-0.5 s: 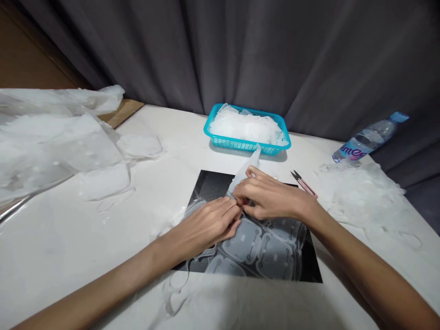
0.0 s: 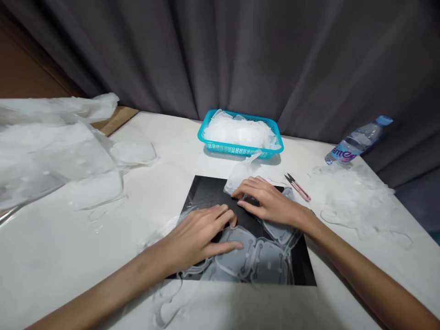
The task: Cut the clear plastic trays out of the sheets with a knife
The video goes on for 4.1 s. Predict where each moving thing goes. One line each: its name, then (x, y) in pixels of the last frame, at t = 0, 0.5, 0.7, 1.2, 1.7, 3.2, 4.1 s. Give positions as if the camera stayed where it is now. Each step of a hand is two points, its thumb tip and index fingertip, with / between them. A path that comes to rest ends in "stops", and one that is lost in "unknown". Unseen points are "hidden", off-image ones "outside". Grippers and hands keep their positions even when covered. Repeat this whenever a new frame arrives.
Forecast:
large translucent plastic tray sheet: (230, 266) (225, 266) (220, 263) (208, 269) (203, 267) (97, 182) (64, 158)
small translucent plastic tray sheet: (260, 198) (260, 199) (260, 198) (259, 195) (259, 195) (259, 207) (251, 226)
right hand: (239, 202)/(235, 202) (247, 224)/(244, 224) (274, 232)/(263, 229) (255, 234)/(261, 245) (258, 225)/(263, 235) (275, 255)/(275, 252) (256, 190)/(250, 177)

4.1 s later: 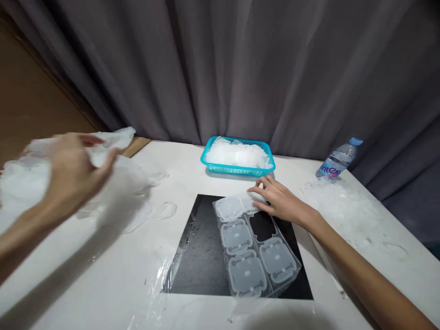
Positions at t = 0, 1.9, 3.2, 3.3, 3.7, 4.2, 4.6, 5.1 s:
small translucent plastic tray sheet: (251, 240) (232, 230) (226, 240) (223, 241) (235, 244) (248, 236) (245, 238) (236, 243)
left hand: (126, 148)/(110, 147) (220, 184)/(219, 185) (200, 233)/(226, 198) (197, 233)/(226, 200) (197, 231)/(230, 207) (252, 246)/(246, 219) (245, 298)/(250, 292) (239, 223)/(238, 237)
right hand: (254, 205)/(248, 193) (241, 274)/(237, 245) (234, 258)/(245, 240) (221, 260)/(234, 245) (240, 265)/(246, 238) (286, 237)/(278, 240) (286, 261)/(287, 259) outside

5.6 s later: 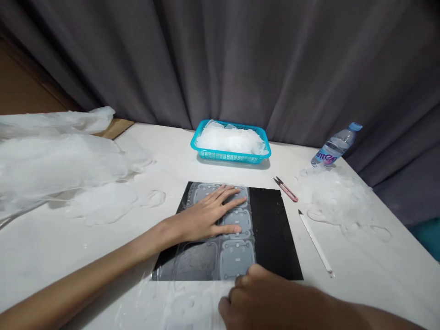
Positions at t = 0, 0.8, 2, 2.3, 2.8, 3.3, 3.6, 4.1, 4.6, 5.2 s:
white craft knife: (316, 242) (316, 242) (300, 239) (277, 224) (270, 212) (262, 219) (258, 219) (255, 226) (263, 224) (257, 237)
right hand: outside/(245, 329) (298, 231)/(287, 217) (295, 223)/(286, 201) (293, 220)/(284, 196) (260, 211)/(256, 217) (252, 219)/(250, 220) (251, 220)/(248, 220) (249, 221)/(245, 223) (254, 222)/(251, 223) (250, 220)/(242, 213)

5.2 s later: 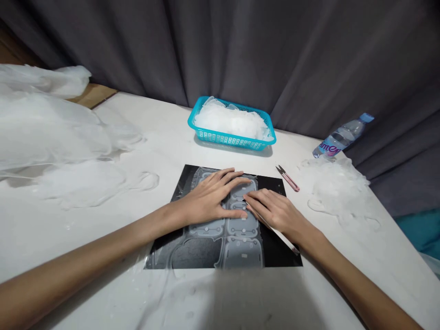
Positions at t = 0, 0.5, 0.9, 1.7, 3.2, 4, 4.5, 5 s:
small translucent plastic tray sheet: (222, 225) (223, 223) (223, 224) (226, 222) (227, 224) (233, 226) stops
white craft knife: (272, 227) (276, 209) (277, 222) (287, 233) (270, 220) (285, 214) (285, 218) (327, 214)
left hand: (247, 219)/(250, 183) (248, 216)/(246, 172) (247, 217)/(245, 170) (247, 191)/(233, 190) (255, 204)/(242, 193) (261, 208)/(252, 214) (257, 209)/(250, 212) (260, 201)/(252, 213)
right hand: (251, 208)/(243, 200) (255, 195)/(246, 189) (257, 209)/(247, 197) (260, 215)/(252, 206) (259, 203)/(258, 206) (263, 195)/(259, 197) (262, 198)/(263, 204) (313, 184)/(278, 188)

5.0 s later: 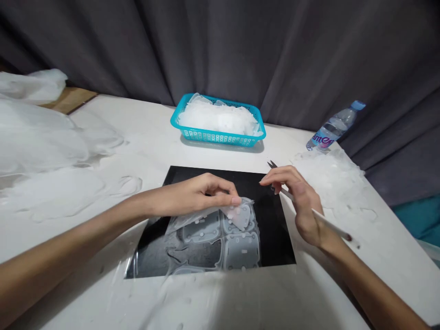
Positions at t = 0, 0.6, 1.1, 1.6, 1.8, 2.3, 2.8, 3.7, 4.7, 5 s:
small translucent plastic tray sheet: (220, 231) (223, 233) (224, 235) (224, 235) (224, 237) (223, 243) (224, 235) (218, 235) (217, 231) (217, 231)
white craft knife: (313, 213) (311, 208) (293, 209) (292, 211) (297, 216) (292, 227) (330, 251) (269, 253) (254, 238) (259, 230)
left hand: (244, 202)/(238, 215) (245, 222)/(239, 226) (247, 222)/(242, 228) (248, 223)/(242, 227) (249, 235)/(242, 230) (245, 244)/(241, 246) (246, 226)/(242, 225) (241, 221)/(242, 220) (227, 175)/(221, 187) (236, 177)/(225, 192)
right hand: (296, 181)/(263, 187) (265, 215)/(265, 208) (255, 226)/(254, 220) (252, 228)/(252, 220) (252, 226)/(251, 219) (256, 208)/(245, 196) (293, 199)/(273, 217) (249, 220)/(245, 221) (243, 210)/(244, 218) (249, 202)/(250, 210)

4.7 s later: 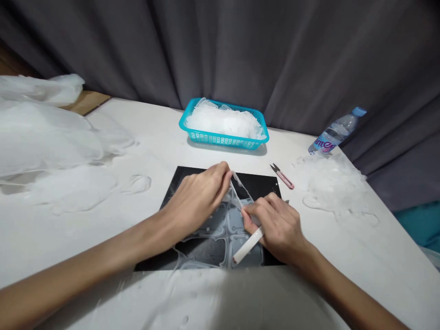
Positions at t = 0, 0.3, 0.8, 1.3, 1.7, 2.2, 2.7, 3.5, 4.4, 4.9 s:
white craft knife: (258, 236) (262, 228) (263, 227) (257, 233) (280, 230) (279, 239) (286, 246) (295, 242) (289, 245) (279, 246)
single clear plastic tray: hidden hidden hidden (245, 207) (258, 203) (251, 210) (237, 210) (241, 216) (240, 217) (235, 229)
left hand: (232, 175)/(226, 186) (241, 177)/(230, 192) (247, 195)/(246, 199) (243, 182)/(233, 193) (226, 164)/(219, 173) (257, 229)/(257, 207) (252, 203)/(252, 207) (257, 207)/(254, 208) (249, 212)/(253, 215) (251, 220)/(254, 222)
right hand: (247, 209)/(248, 216) (253, 201)/(254, 209) (251, 201)/(246, 195) (248, 206)/(251, 220) (266, 200)/(268, 203) (263, 208)/(265, 205) (258, 211)/(259, 212) (262, 207)/(259, 213) (263, 212)/(257, 217) (259, 219)/(256, 225)

